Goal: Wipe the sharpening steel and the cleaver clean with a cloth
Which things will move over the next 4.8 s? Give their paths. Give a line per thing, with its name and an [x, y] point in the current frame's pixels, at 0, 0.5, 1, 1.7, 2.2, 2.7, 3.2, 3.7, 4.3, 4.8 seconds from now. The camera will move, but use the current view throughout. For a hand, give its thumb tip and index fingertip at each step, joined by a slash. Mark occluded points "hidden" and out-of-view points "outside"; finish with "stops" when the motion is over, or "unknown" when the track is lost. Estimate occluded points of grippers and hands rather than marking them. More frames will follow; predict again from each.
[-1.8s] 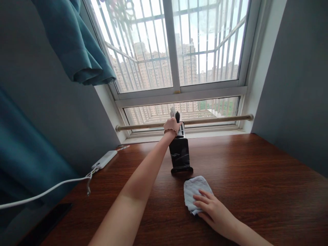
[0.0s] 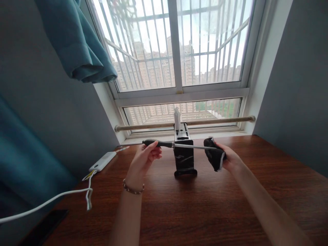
gray and black cloth: [214, 154] [231, 147] [247, 143] [208, 161] [239, 143] [226, 152] [208, 165] [224, 154] [241, 142] [234, 143]
black-handled sharpening steel: [179, 146] [198, 156] [198, 147] [208, 152] [211, 156] [217, 164] [208, 156] [208, 156] [207, 164] [200, 155]
left hand: [158, 143]/[158, 147] [186, 170]/[183, 175] [186, 159]/[185, 168] [200, 168]/[195, 176] [200, 169]/[195, 177] [204, 169]/[209, 184] [196, 169]/[194, 171] [193, 170]/[190, 170] [194, 169]/[197, 184] [182, 169]/[179, 167]
right hand: [214, 145]/[210, 145] [230, 136]/[228, 134] [260, 138]/[257, 133] [207, 153]/[205, 152] [242, 137]/[239, 133] unknown

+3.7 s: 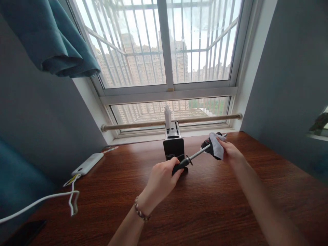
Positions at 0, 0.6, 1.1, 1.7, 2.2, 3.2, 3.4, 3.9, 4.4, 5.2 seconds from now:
gray and black cloth: [211, 152] [228, 139] [221, 141] [213, 143] [194, 162] [219, 142] [221, 141] [217, 142] [196, 162] [198, 159]
black-handled sharpening steel: [196, 154] [194, 163] [188, 155] [191, 156] [193, 155] [192, 158] [193, 158] [190, 155] [196, 153] [191, 150]
left hand: [181, 169]/[179, 169] [182, 168]/[185, 183] [171, 168]/[168, 166] [180, 164]/[177, 174] [179, 167]/[176, 168] [178, 174]/[172, 178] [181, 172]/[174, 178] [175, 166]/[172, 164] [187, 166]/[181, 171] [179, 160]/[184, 169]

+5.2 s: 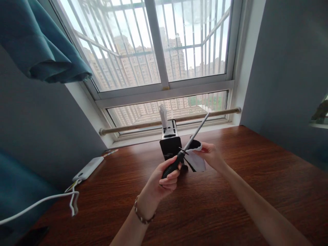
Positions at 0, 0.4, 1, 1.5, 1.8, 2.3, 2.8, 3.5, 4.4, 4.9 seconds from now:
gray and black cloth: [195, 157] [196, 164] [194, 163] [196, 160] [197, 166] [194, 164] [197, 167] [199, 168] [212, 146] [211, 143]
black-handled sharpening steel: [187, 148] [196, 153] [194, 148] [191, 149] [195, 152] [194, 150] [192, 150] [194, 155] [175, 156] [178, 155]
left hand: [175, 159]/[179, 168] [180, 165]/[186, 176] [186, 166]/[184, 171] [182, 168]/[183, 175] [185, 169]/[190, 177] [184, 166]/[185, 164] [184, 167]/[182, 169] [187, 166]/[187, 176] [161, 168]/[157, 173] [165, 166]/[161, 171]
right hand: [193, 151]/[192, 151] [193, 157]/[188, 160] [190, 153]/[188, 155] [195, 152]/[192, 153] [193, 156]/[191, 159] [189, 153]/[187, 154] [190, 157]/[189, 156] [191, 158]/[189, 158] [209, 138]/[207, 139] [211, 141]/[211, 138]

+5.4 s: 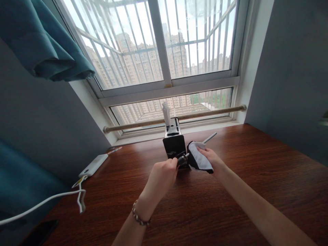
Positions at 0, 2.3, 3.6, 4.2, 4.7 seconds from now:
gray and black cloth: [199, 157] hidden [195, 173] [196, 167] [199, 177]
black-handled sharpening steel: [192, 152] [192, 153] [194, 156] [196, 155] [197, 158]
left hand: [177, 166]/[175, 169] [180, 170]/[177, 175] [183, 170]/[182, 176] [185, 166]/[188, 175] [186, 167]/[192, 178]

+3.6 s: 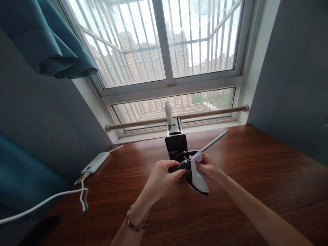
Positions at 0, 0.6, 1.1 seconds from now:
left hand: [186, 169]/[184, 175] [187, 165]/[190, 174] [189, 166]/[195, 177]
right hand: [192, 163]/[190, 163] [195, 160]/[194, 161] [195, 166]/[195, 173]

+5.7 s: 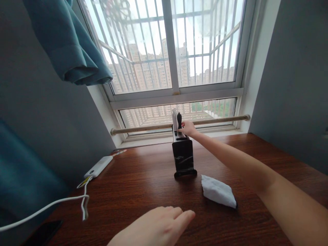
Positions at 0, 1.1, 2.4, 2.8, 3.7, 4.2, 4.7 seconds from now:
gray and black cloth: [218, 192] [210, 189] [218, 183] [223, 193] [238, 175] [223, 178] [228, 178]
cleaver with white-wrapped handle: hidden [175, 118] [158, 124] [190, 161] [217, 195] [211, 197] [211, 196]
right hand: [178, 130]/[180, 126] [215, 201]/[208, 190] [226, 174]/[214, 176] [227, 179]/[216, 178] [236, 175]/[234, 174] [225, 190]/[219, 182] [225, 187]/[220, 178]

